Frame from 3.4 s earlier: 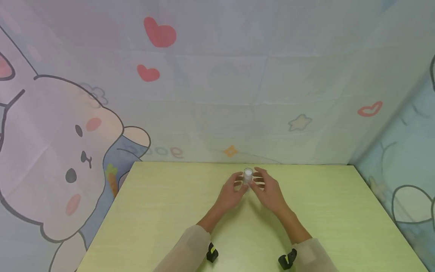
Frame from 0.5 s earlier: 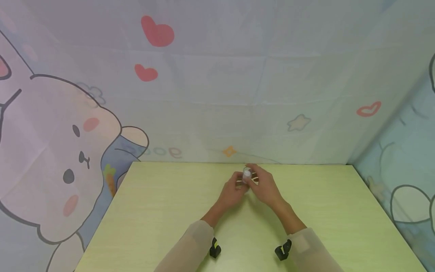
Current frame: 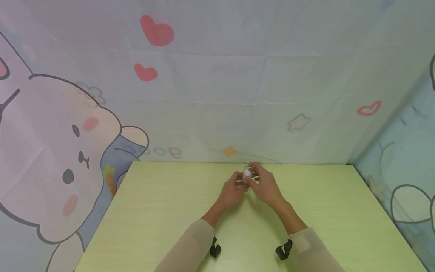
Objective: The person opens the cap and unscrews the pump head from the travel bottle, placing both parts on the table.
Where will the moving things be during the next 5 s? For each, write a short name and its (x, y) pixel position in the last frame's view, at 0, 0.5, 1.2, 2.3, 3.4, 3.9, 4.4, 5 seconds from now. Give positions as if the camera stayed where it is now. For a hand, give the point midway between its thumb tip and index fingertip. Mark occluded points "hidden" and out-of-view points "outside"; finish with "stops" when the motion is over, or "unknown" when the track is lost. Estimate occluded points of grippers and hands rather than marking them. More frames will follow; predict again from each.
transparent plastic cap: (247, 172) (247, 171) (248, 169) (250, 167) (252, 166) stops

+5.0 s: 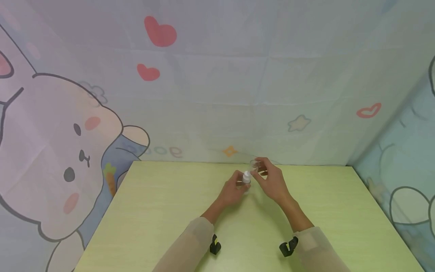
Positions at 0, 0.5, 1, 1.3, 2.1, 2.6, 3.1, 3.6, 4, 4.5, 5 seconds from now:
transparent plastic cap: (255, 165) (256, 166) (257, 166) (257, 166) (259, 166) (260, 169) (261, 171) (261, 172) (260, 174) (259, 176) (258, 179)
right hand: (249, 164) (251, 164) (252, 164) (252, 164) (254, 165) (254, 167) (255, 169) (255, 170) (255, 171) (254, 174) (253, 176)

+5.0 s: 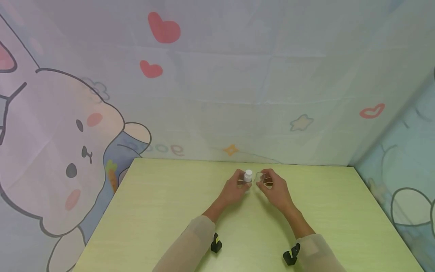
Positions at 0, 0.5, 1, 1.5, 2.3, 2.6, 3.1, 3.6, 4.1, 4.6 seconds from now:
transparent plastic cap: (260, 178) (259, 181) (259, 183) (258, 185) (258, 185) (258, 186) (258, 186) (258, 186) hidden hidden
right hand: (255, 175) (255, 178) (254, 180) (254, 181) (254, 183) (255, 182) (254, 171) (249, 168) (244, 170) (244, 173)

